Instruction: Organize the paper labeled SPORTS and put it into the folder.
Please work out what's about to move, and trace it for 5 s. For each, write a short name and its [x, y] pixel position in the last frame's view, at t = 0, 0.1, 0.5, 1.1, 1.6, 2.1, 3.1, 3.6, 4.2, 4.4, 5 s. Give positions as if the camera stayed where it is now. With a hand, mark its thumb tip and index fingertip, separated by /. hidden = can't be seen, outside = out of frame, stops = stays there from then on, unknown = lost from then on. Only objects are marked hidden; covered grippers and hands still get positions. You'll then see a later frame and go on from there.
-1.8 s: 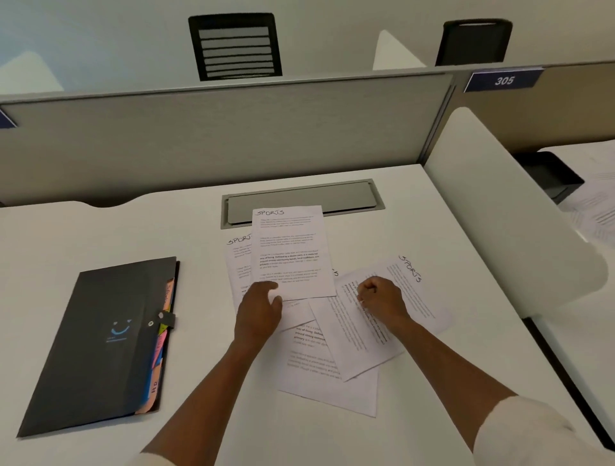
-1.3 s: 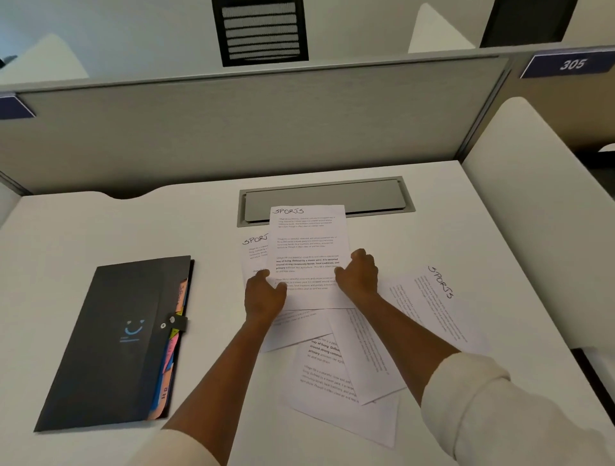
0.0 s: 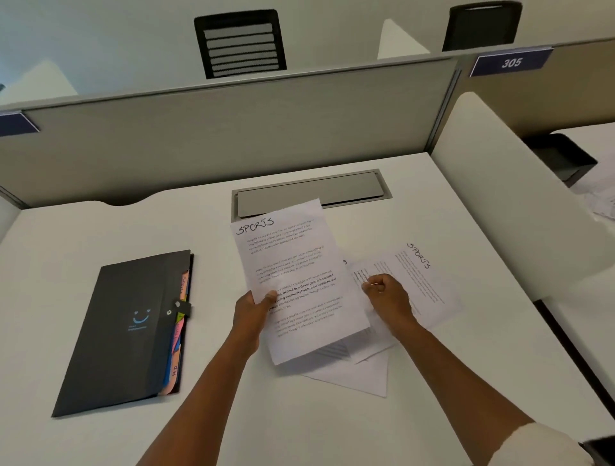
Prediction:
white printed sheet labeled SPORTS: [296, 281] [294, 286] [288, 297] [282, 300] [278, 299] [275, 300] [286, 309] [256, 311] hidden hidden hidden
white printed sheet labeled SPORTS: [399, 283] [399, 283] [386, 301] [386, 303] [378, 307] [376, 304] [385, 239] [322, 308] [312, 307] [319, 295] [295, 300]
left hand: [274, 291]/[272, 286] [273, 296]/[270, 291] [264, 309]/[262, 303] [259, 313]/[255, 306] [257, 312]/[252, 307] [254, 314]/[249, 308] [264, 319]/[262, 310] [272, 312]/[275, 315] [281, 313]/[281, 306] [278, 312]/[282, 303] [263, 314]/[255, 299]
right hand: [364, 284]/[368, 281] [381, 298]/[397, 291] [395, 327]/[409, 307] [387, 320]/[442, 296] [389, 315]/[428, 291] [390, 315]/[420, 298] [399, 241]/[403, 231] [341, 291]/[343, 282] [334, 286]/[347, 266] [342, 281]/[344, 265] [328, 285]/[328, 278]

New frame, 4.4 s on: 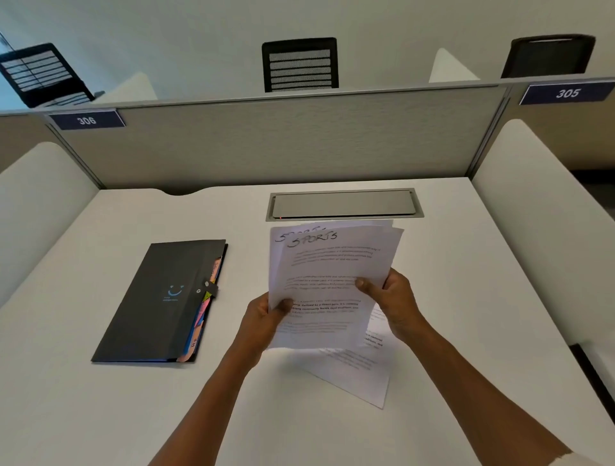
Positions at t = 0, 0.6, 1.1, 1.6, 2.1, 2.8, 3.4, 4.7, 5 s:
white printed sheet labeled SPORTS: [330, 286] [308, 287] [293, 282] [254, 300] [241, 301] [242, 297] [237, 301] hidden hidden
white printed sheet labeled SPORTS: [290, 231] [290, 231] [290, 231] [290, 231] [279, 252] [269, 209] [242, 238] [193, 286] [182, 272]
left hand: [291, 298]/[296, 292] [278, 299]/[272, 283] [264, 298]/[263, 293] [230, 305]/[229, 301] [216, 306]/[217, 305] [215, 301]/[218, 296] [222, 300]/[223, 295] [233, 290]/[237, 285] [230, 284]/[230, 274]
right hand: [355, 281]/[361, 267] [341, 282]/[342, 275] [330, 288]/[328, 284] [324, 281]/[349, 269] [320, 290]/[349, 271] [346, 249]/[347, 250] [332, 280]/[334, 270] [294, 304]/[311, 289] [298, 285]/[300, 277]

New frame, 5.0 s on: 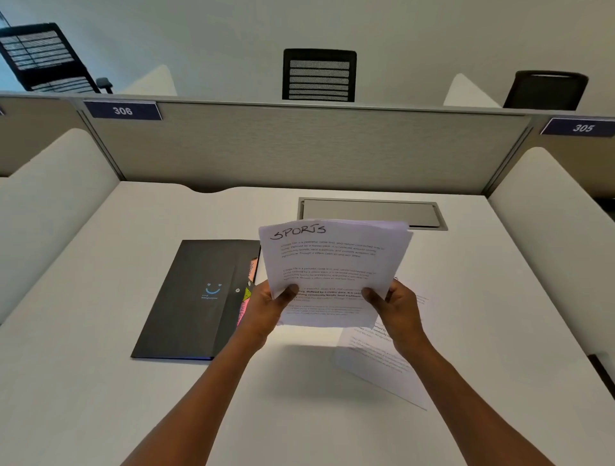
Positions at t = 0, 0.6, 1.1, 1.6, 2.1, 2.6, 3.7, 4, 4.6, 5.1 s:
white printed sheet labeled SPORTS: [332, 273] [330, 300] [338, 292] [325, 279] [314, 293] [307, 302] hidden hidden hidden hidden
white printed sheet labeled SPORTS: [382, 344] [382, 344] [382, 344] [382, 344] [395, 331] [405, 309] [330, 316] [344, 301] [371, 306] [371, 300]
left hand: [297, 286]/[301, 276] [298, 300]/[297, 290] [298, 305]/[296, 293] [291, 299]/[291, 295] [281, 307]/[279, 304] [275, 311]/[273, 306] [302, 312]/[299, 309] [315, 303]/[311, 298] [334, 311]/[333, 298] [338, 312]/[335, 301]
right hand: [364, 289]/[366, 282] [359, 304]/[359, 296] [361, 304]/[359, 297] [371, 313]/[373, 303] [393, 355]/[443, 332] [427, 325]/[429, 322] [362, 321]/[361, 315] [374, 316]/[384, 303] [390, 316]/[395, 306] [393, 319]/[394, 309]

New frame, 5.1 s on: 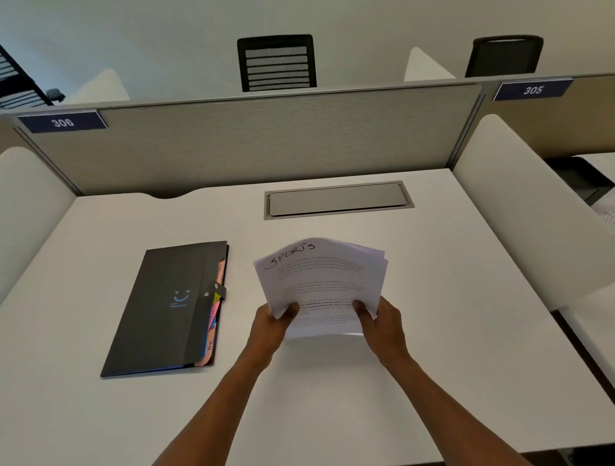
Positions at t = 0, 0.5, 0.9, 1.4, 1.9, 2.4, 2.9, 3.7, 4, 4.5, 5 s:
white printed sheet labeled SPORTS: [323, 288] [323, 310] [290, 319] [255, 320] [272, 303] [266, 283] [227, 276] [220, 288] [215, 284] [210, 277] [212, 278]
black folder with blue smiley: [170, 306] [170, 306] [170, 306] [170, 306] [168, 304] [163, 303] [164, 301] [170, 303] [176, 302] [180, 304] [186, 303]
left hand: [299, 304]/[297, 293] [301, 308]/[299, 306] [272, 317]/[271, 314] [231, 311]/[235, 312] [213, 313]/[182, 295] [197, 307]/[190, 311] [181, 299]/[182, 310] [188, 297]/[190, 308] [195, 297]/[195, 306] [202, 296]/[199, 304] [211, 297]/[205, 301]
right hand: [356, 303]/[356, 293] [349, 310]/[350, 303] [318, 311]/[320, 302] [288, 312]/[288, 303] [301, 302]/[303, 294] [295, 281]/[297, 275] [255, 275]/[259, 269] [244, 286]/[247, 279] [230, 278]/[235, 274] [211, 290]/[218, 283] [220, 286]/[224, 286]

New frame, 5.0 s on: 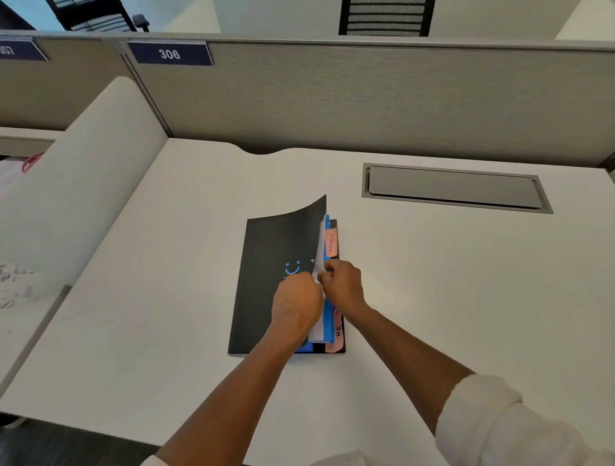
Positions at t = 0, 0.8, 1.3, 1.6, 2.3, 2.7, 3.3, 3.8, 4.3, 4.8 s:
black folder with blue smiley: [285, 282] [289, 283] [287, 283] [287, 283] [288, 284] [288, 285] [300, 279] [329, 222] [335, 201] [333, 199]
left hand: [317, 283]/[307, 284] [323, 318]/[316, 287] [318, 344]/[314, 284] [318, 344]/[315, 283] [320, 344]/[317, 283] [291, 312]/[270, 284] [270, 297]/[254, 289] [301, 235]/[285, 225] [304, 214]/[292, 205] [310, 234]/[298, 215]
right hand: [322, 269]/[325, 270] [360, 273]/[362, 268] [335, 286]/[332, 271] [328, 292]/[327, 271] [327, 292]/[328, 271] [337, 307]/[343, 291] [342, 304]/[349, 295] [366, 250]/[373, 245] [365, 230]/[375, 226] [355, 250]/[366, 232]

